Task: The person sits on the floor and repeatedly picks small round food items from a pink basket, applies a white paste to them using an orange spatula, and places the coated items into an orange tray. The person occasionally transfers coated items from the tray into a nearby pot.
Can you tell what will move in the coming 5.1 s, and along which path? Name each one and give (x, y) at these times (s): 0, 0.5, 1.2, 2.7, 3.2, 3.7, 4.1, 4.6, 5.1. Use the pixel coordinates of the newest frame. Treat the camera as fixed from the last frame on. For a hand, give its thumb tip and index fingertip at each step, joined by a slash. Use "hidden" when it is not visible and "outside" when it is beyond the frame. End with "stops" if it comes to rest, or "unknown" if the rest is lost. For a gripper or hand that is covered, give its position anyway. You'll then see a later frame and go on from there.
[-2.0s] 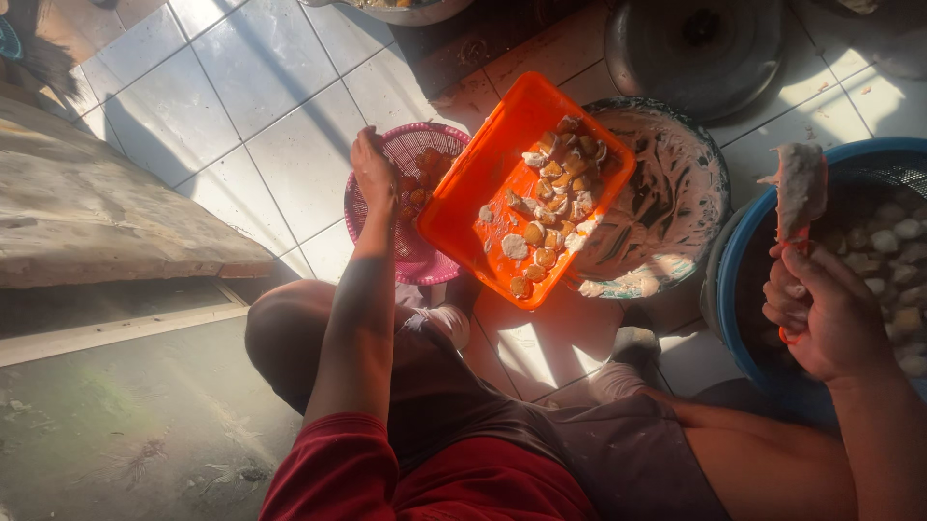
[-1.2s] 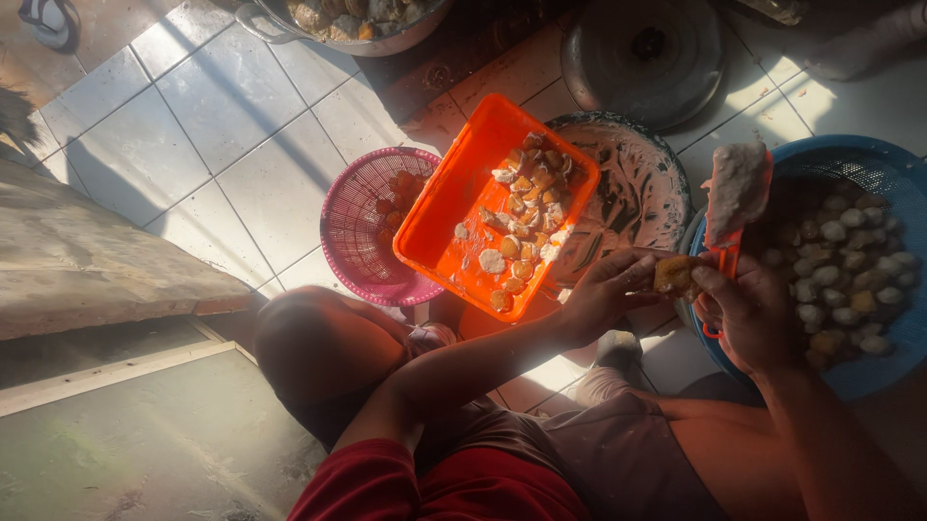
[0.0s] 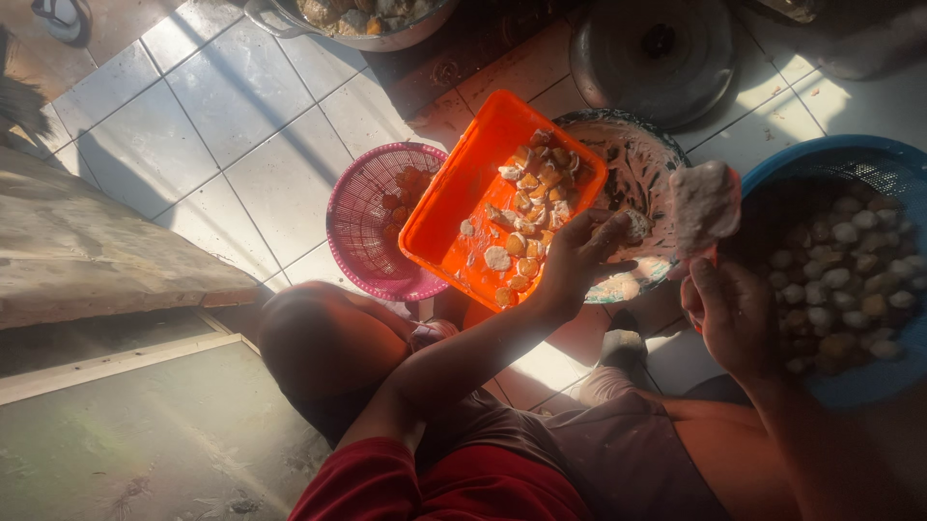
orange spatula: (704, 240) (690, 249) (717, 245) (586, 286) (652, 277) (697, 254) (685, 261) (682, 272) (685, 273)
orange plastic tray: (503, 203) (503, 203) (503, 203) (491, 202) (505, 205) (476, 165) (496, 147) (547, 135) (554, 128)
fried tofu piece: (626, 227) (645, 236) (548, 169) hidden hidden hidden hidden hidden hidden
left hand: (616, 220)/(624, 229) (629, 232)/(647, 214) (556, 182)/(539, 164) (421, 181)/(411, 190) (449, 217)/(445, 200) (416, 209)/(421, 206) (447, 193)/(446, 187) (485, 167)/(482, 159) (485, 142)/(484, 136)
right hand: (697, 264)/(674, 283) (697, 267)/(691, 256) (727, 267)/(722, 259) (599, 280)/(588, 276) (674, 296)/(662, 280) (705, 274)/(692, 261) (698, 280)/(685, 266) (694, 290)/(684, 275) (696, 288)/(682, 275)

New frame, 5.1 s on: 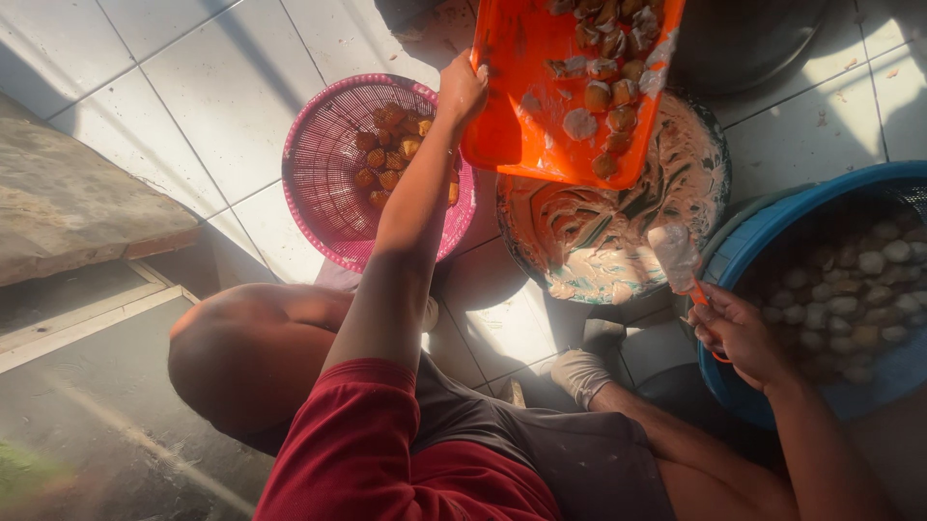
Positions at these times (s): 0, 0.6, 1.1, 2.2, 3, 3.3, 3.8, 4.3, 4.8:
orange spatula: (690, 284) (694, 292) (725, 285) (912, 324) (822, 307) (794, 288) (778, 270) (788, 279) (832, 283)
orange plastic tray: (574, 58) (583, 50) (598, 48) (635, 105) (514, 153) (508, 160) stops
fried tofu piece: hidden hidden hidden hidden hidden hidden hidden (357, 138) (747, 325)
left hand: (483, 64)/(482, 53) (497, 53)/(483, 67) (511, 85)/(502, 83) (531, 145)/(537, 117) (434, 199)/(439, 166) (431, 204)/(424, 181) (403, 210)/(394, 165) (361, 145)/(346, 136) (733, 323)/(728, 308)
right hand: (698, 306)/(685, 282) (701, 315)/(687, 292) (732, 311)/(712, 293) (900, 356)/(884, 331) (820, 338)/(804, 334) (797, 317)/(783, 319) (790, 300)/(766, 294) (796, 304)/(762, 304) (750, 333)/(764, 313)

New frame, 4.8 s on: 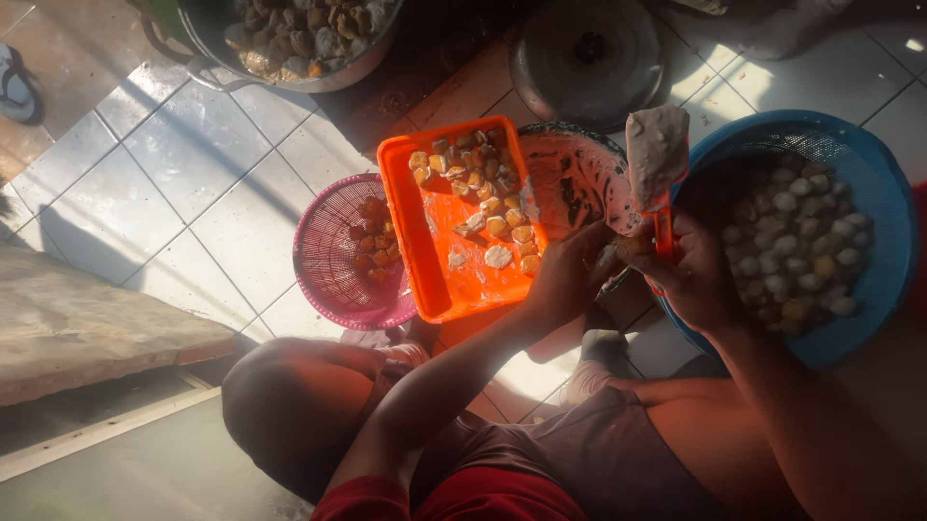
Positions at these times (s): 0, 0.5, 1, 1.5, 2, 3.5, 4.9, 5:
orange spatula: (660, 195) (645, 231) (647, 223) (668, 222) (628, 244) (587, 229) (647, 177) (668, 212)
fried tofu piece: (630, 249) (589, 213) (595, 224) (573, 208) (567, 222) hidden hidden hidden
fried tofu piece: hidden hidden hidden hidden hidden (362, 267) (532, 194) (594, 246)
left hand: (620, 252)/(617, 245) (576, 211)/(584, 213) (586, 233)/(593, 203) (576, 228)/(575, 201) (566, 232)/(553, 196) (378, 275)/(355, 267) (531, 206)/(522, 185) (593, 262)/(596, 240)
right hand: (629, 252)/(636, 236) (658, 250)/(634, 263) (663, 244)/(656, 230) (683, 249)/(693, 230) (646, 266)/(635, 258) (593, 239)/(592, 237) (643, 209)/(648, 217) (655, 247)/(658, 259)

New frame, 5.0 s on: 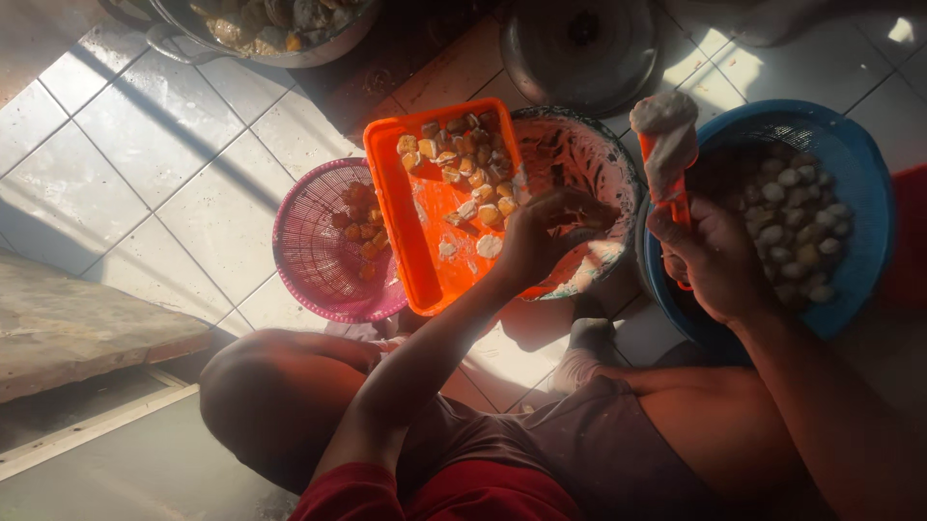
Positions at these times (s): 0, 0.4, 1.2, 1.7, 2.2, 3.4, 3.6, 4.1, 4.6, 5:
orange spatula: (672, 181) (691, 214) (677, 216) (613, 228) (653, 218) (635, 228) (639, 228) (600, 232) (602, 250) (582, 283)
fried tofu piece: (595, 219) (641, 256) (638, 254) (575, 218) (585, 213) (493, 200) (489, 234) hidden hidden hidden
left hand: (595, 235)/(598, 212) (629, 267)/(610, 228) (617, 251)/(622, 254) (580, 229)/(574, 216) (580, 239)/(575, 181) (505, 212)/(482, 169) (500, 246)/(485, 199) (367, 230)/(348, 224) (397, 286)/(379, 279) (392, 279)/(379, 281)
right hand: (659, 217)/(661, 230) (661, 258)/(659, 255) (659, 250)/(654, 265) (639, 255)/(615, 253) (666, 246)/(665, 234) (662, 262)/(636, 268) (664, 260)/(637, 265) (629, 246)/(626, 238) (612, 255)/(617, 255) (595, 282)/(585, 281)

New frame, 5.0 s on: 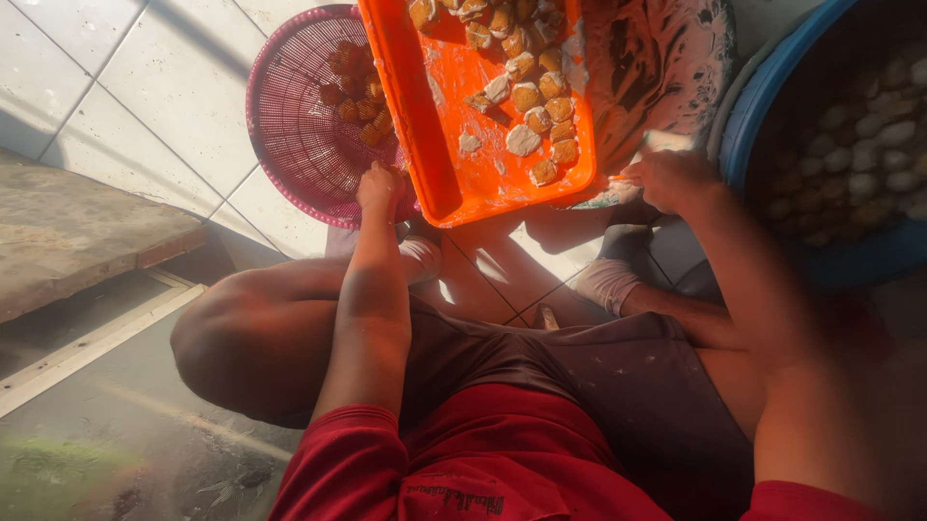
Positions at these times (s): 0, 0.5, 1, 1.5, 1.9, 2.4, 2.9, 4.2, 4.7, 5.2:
orange spatula: (623, 179) (679, 190) (776, 111) (785, 127) (794, 112) (701, 156) (766, 128) (637, 177) (738, 147) (702, 122)
fried tofu piece: hidden (318, 136) (633, 136) (702, 190) (703, 184) (629, 134) (694, 153) (543, 77) (463, 79) hidden
left hand: (393, 167)/(378, 168) (334, 125)/(317, 130) (646, 143)/(643, 121) (683, 181)/(674, 174) (679, 201)/(678, 181) (629, 123)/(620, 124) (664, 201)/(667, 85) (560, 122)/(533, 79) (476, 100)/(445, 64) (387, 167)/(361, 130)
right hand: (639, 179)/(626, 176) (704, 199)/(700, 215) (726, 178)/(731, 185) (713, 192)/(718, 183) (736, 170)/(726, 172) (735, 180)/(698, 213) (776, 159)/(778, 136) (678, 208)/(651, 231) (760, 177)/(708, 194) (720, 160)/(702, 153)

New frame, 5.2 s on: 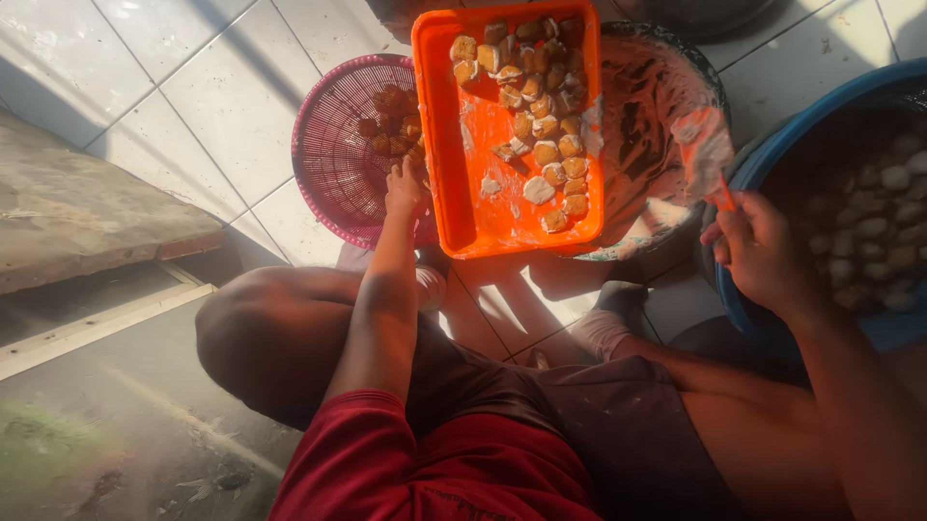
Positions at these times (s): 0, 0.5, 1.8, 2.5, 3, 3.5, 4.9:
orange spatula: (714, 181) (626, 242) (743, 172) (697, 177) (726, 182) (688, 200) (631, 178)
fried tofu piece: hidden hidden (683, 209) (654, 164) (645, 151) (632, 161) (496, 141)
left hand: (420, 188)/(404, 152) (410, 197)/(406, 191) (670, 213)/(679, 195) (651, 182)/(650, 130) (660, 189)/(670, 134) (628, 173)/(642, 137) (418, 182)/(388, 164)
right hand: (727, 214)/(711, 209) (635, 234)/(633, 236) (705, 217)/(695, 213) (707, 216)/(692, 215) (740, 222)/(746, 201) (703, 238)/(705, 218) (637, 189)/(633, 183)

